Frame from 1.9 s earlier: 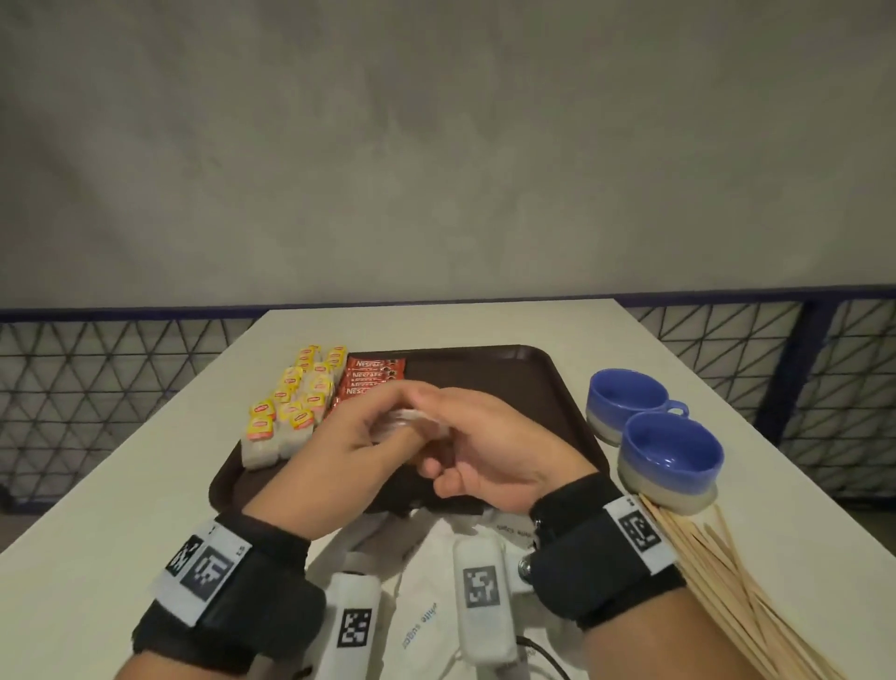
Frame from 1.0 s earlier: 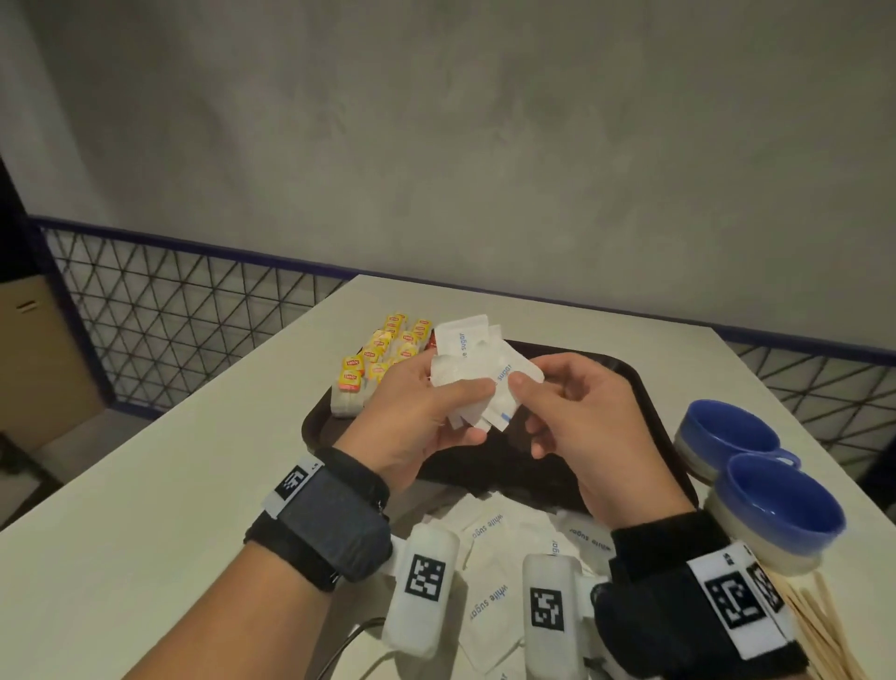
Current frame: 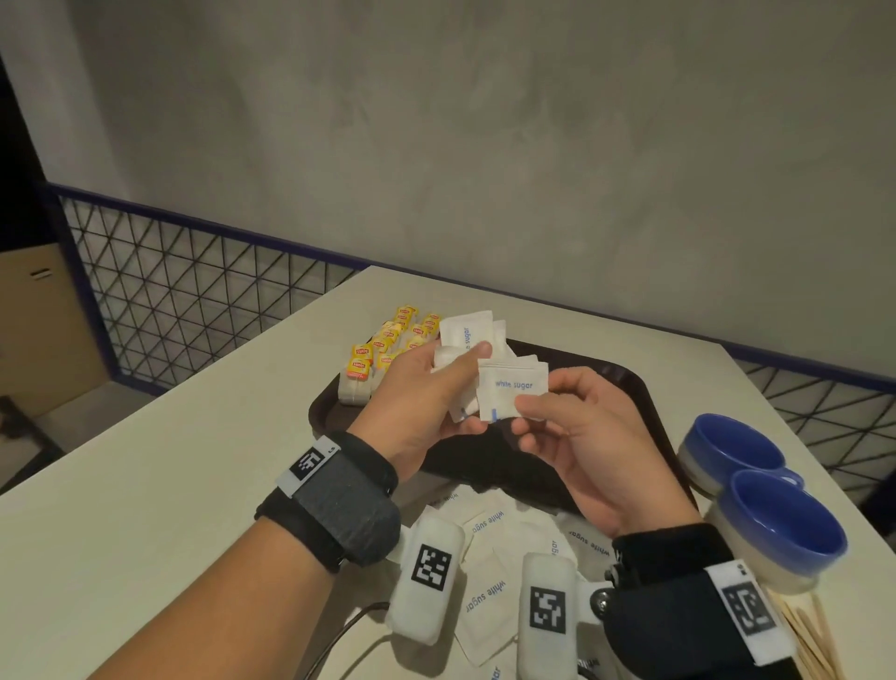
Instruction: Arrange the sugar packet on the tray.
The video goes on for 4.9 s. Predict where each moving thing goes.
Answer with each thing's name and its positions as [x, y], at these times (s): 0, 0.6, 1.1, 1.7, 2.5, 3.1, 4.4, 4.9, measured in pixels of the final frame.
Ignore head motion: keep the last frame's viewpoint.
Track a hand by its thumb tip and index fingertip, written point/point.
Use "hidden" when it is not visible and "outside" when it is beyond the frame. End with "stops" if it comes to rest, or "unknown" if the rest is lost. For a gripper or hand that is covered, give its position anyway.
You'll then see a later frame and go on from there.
bunch of white sugar packets: [466, 351] [465, 350] [429, 318] [380, 327] [381, 342] [375, 339] [393, 343] [501, 390]
white sugar packet: [512, 388] [517, 393] [540, 382] [521, 347] [516, 342] stops
left hand: [487, 343]/[489, 340] [495, 369]/[477, 338] [446, 338]/[443, 318] [398, 335]/[399, 324] [400, 349]/[401, 338] [394, 346]/[393, 333] [398, 353]/[409, 333] [514, 422]/[527, 384]
right hand: [519, 404]/[528, 388] [530, 399]/[530, 367] [552, 400]/[543, 386] [538, 351]/[533, 341] [517, 349]/[530, 323] [460, 433]/[489, 437] [458, 390]/[483, 401] [521, 411]/[520, 392]

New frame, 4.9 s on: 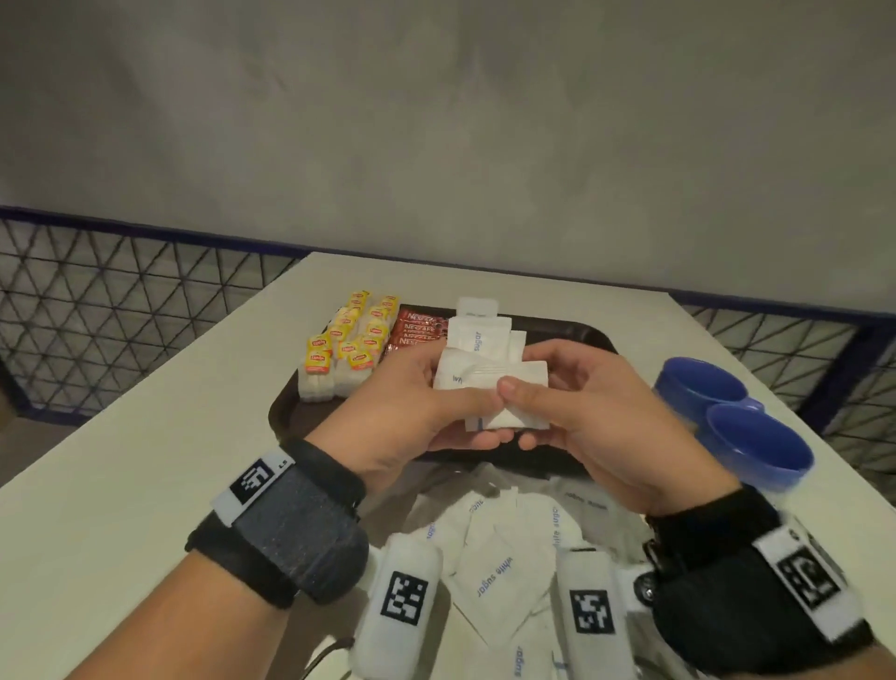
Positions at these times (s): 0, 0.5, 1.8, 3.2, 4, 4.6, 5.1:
bunch of white sugar packets: [483, 365] [458, 361] [475, 371] [388, 351] [390, 351] [417, 352] [487, 388]
white sugar packet: [515, 394] [550, 375] [529, 400] [484, 321] [481, 321] [480, 324] [477, 327]
white sugar packet: hidden hidden hidden hidden hidden [424, 345] [512, 367]
left hand: [502, 396]/[508, 355] [471, 379]/[468, 344] [502, 412]/[491, 364] [393, 378]/[402, 342] [396, 380]/[406, 350] [433, 380]/[433, 350] [473, 379]/[494, 371]
right hand: [507, 383]/[502, 364] [563, 367]/[548, 358] [527, 385]/[521, 390] [480, 331]/[499, 329] [466, 337]/[496, 296] [414, 335]/[424, 341] [524, 373]/[512, 363]

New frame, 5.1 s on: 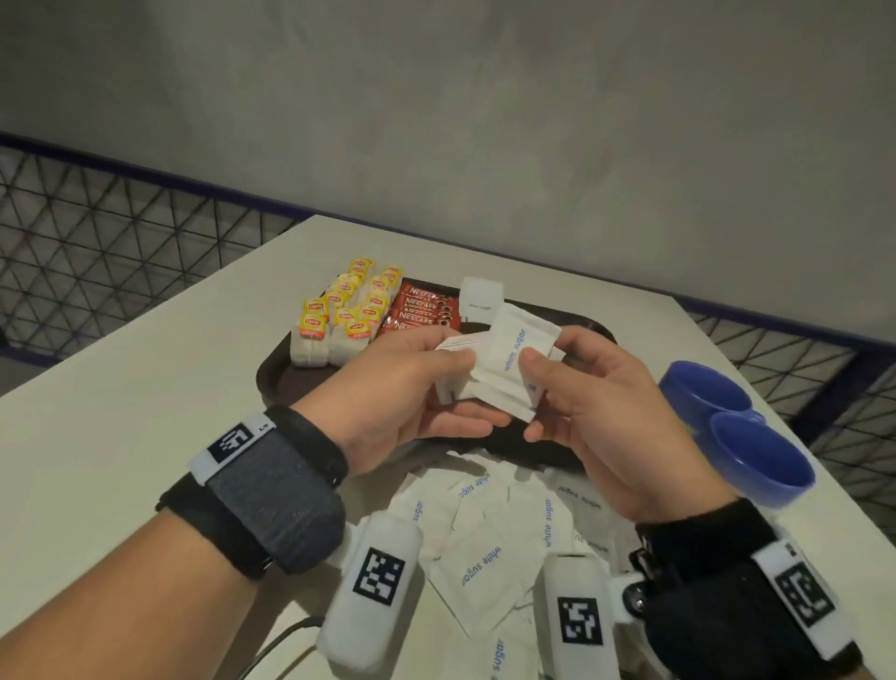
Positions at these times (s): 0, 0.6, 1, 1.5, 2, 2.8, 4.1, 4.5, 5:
bunch of white sugar packets: [490, 367] [450, 359] [442, 354] [439, 351] [453, 362] [451, 362] [433, 354] [440, 354] [431, 351]
white sugar packet: [518, 348] [542, 373] [538, 368] [513, 382] [524, 379] [519, 384] [495, 313] [481, 312] [480, 309]
left hand: [476, 356]/[498, 351] [484, 383]/[477, 347] [480, 363]/[464, 331] [484, 347]/[475, 337] [501, 397]/[483, 340] [496, 402]/[486, 344] [449, 373]/[450, 335] [451, 370]/[454, 337] [438, 365]/[437, 326]
right hand: [531, 355]/[519, 343] [545, 387]/[539, 361] [537, 381]/[535, 353] [520, 390]/[507, 366] [516, 393]/[511, 365] [523, 379]/[509, 367] [510, 306]/[509, 306] [480, 322]/[497, 299] [483, 319]/[500, 287]

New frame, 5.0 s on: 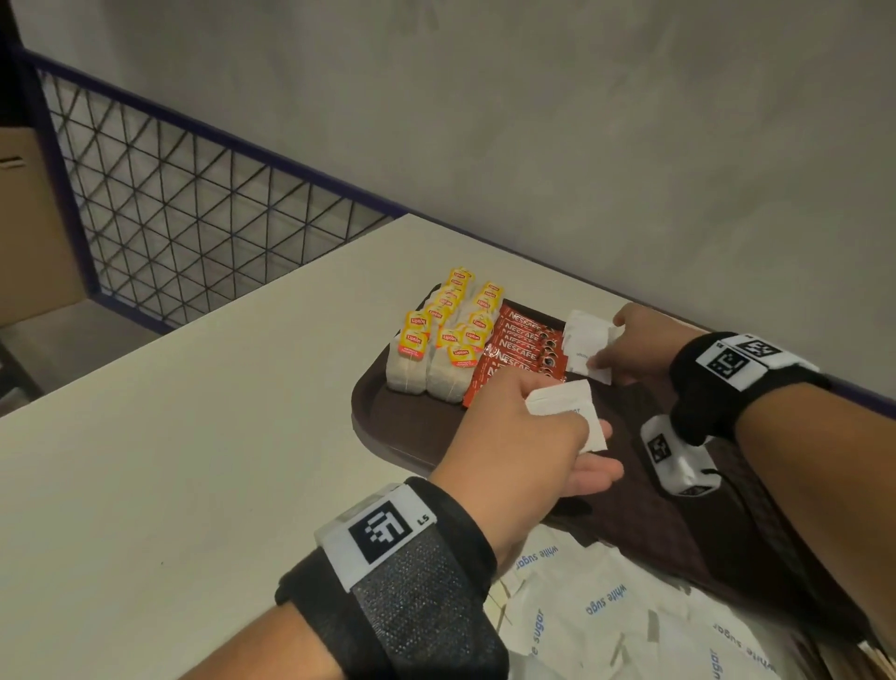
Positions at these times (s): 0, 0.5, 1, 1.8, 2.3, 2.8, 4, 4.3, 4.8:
bunch of white sugar packets: [570, 411] [571, 386] [529, 349] [578, 412] [614, 499] [639, 514] [594, 451] [597, 478] [608, 467]
small stack of white sugar packets: hidden hidden [545, 639] [682, 542] [717, 518] [746, 496] [720, 522] [738, 516] [723, 531]
left hand: [577, 432]/[581, 382] [557, 364]/[570, 363] [511, 341]/[517, 319] [569, 393]/[578, 392] [637, 469]/[653, 467] [671, 536]/[676, 489] [615, 403]/[619, 415] [626, 476]/[638, 451] [672, 509]/[669, 454]
right hand: [593, 364]/[615, 329] [623, 476]/[618, 473] [538, 677]/[519, 551] [698, 580]/[660, 493] [723, 515]/[699, 482] [750, 504]/[723, 465] [739, 531]/[711, 499] [757, 517]/[747, 475] [726, 535]/[716, 487]

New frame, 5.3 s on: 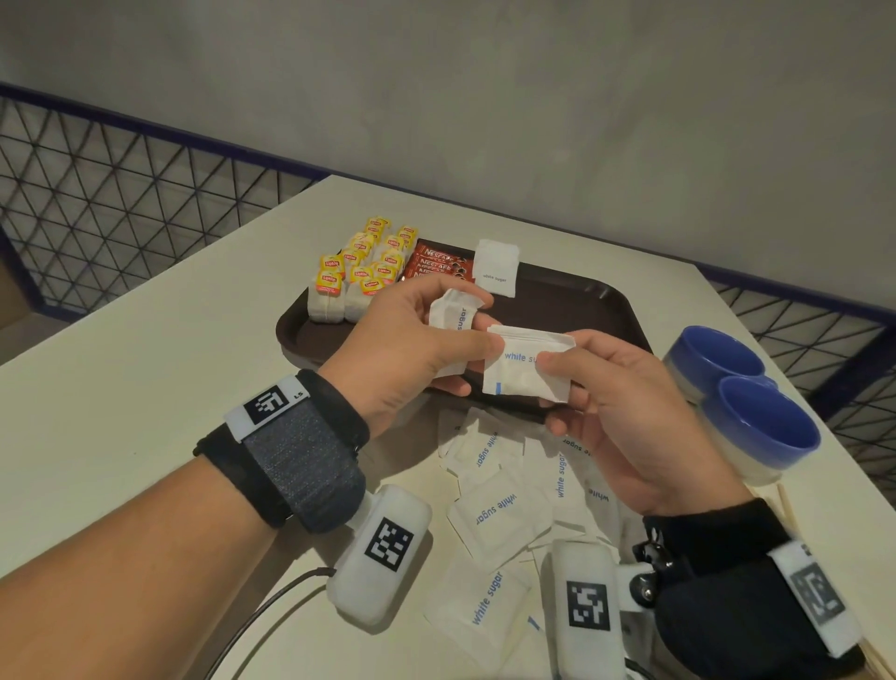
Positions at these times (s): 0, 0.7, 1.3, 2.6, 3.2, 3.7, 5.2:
bunch of white sugar packets: [452, 325] [472, 352] [454, 335] [457, 349] [450, 338] [382, 274] [478, 383]
small stack of white sugar packets: [528, 363] [536, 377] [529, 269] [493, 285] stops
few white sugar packets: hidden hidden hidden hidden hidden [485, 495] [514, 318]
left hand: [499, 345]/[493, 304] [523, 382]/[520, 338] [493, 317]/[493, 311] [485, 335]/[487, 333] [470, 320]/[481, 318] [371, 257]/[419, 238] [471, 282]/[519, 303]
right hand: [540, 362]/[531, 355] [541, 377]/[530, 375] [536, 266]/[533, 265] [487, 292]/[513, 288] [495, 284]/[514, 290] [474, 461]/[431, 402] [523, 336]/[510, 311]

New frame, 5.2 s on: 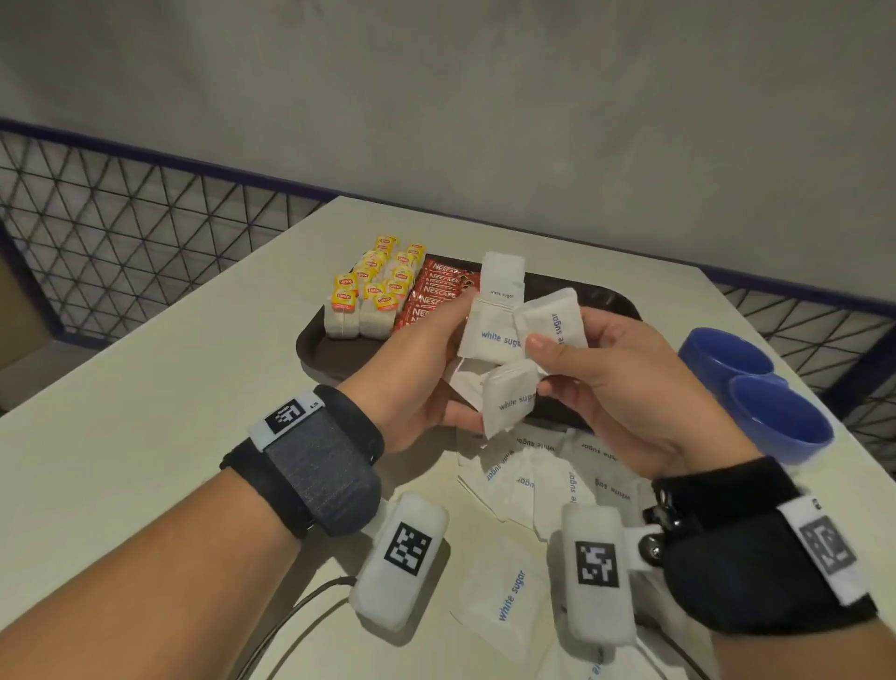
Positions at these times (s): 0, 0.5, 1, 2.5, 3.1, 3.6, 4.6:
bunch of white sugar packets: [493, 391] [500, 377] [484, 371] [492, 413] [484, 371] [486, 370] [469, 341]
few white sugar packets: [525, 327] [559, 338] [552, 340] [512, 352] [531, 337] [533, 332] [575, 269]
left hand: [482, 294]/[529, 312] [514, 390]/[526, 342] [500, 322]/[523, 340] [513, 368]/[535, 389] [514, 343]/[520, 356] [510, 346]/[522, 351] [469, 316]/[490, 309]
right hand: [535, 344]/[521, 321] [563, 340]/[556, 318] [559, 334]/[551, 317] [524, 357]/[521, 348] [550, 333]/[548, 329] [542, 341]/[530, 338] [585, 285]/[582, 286]

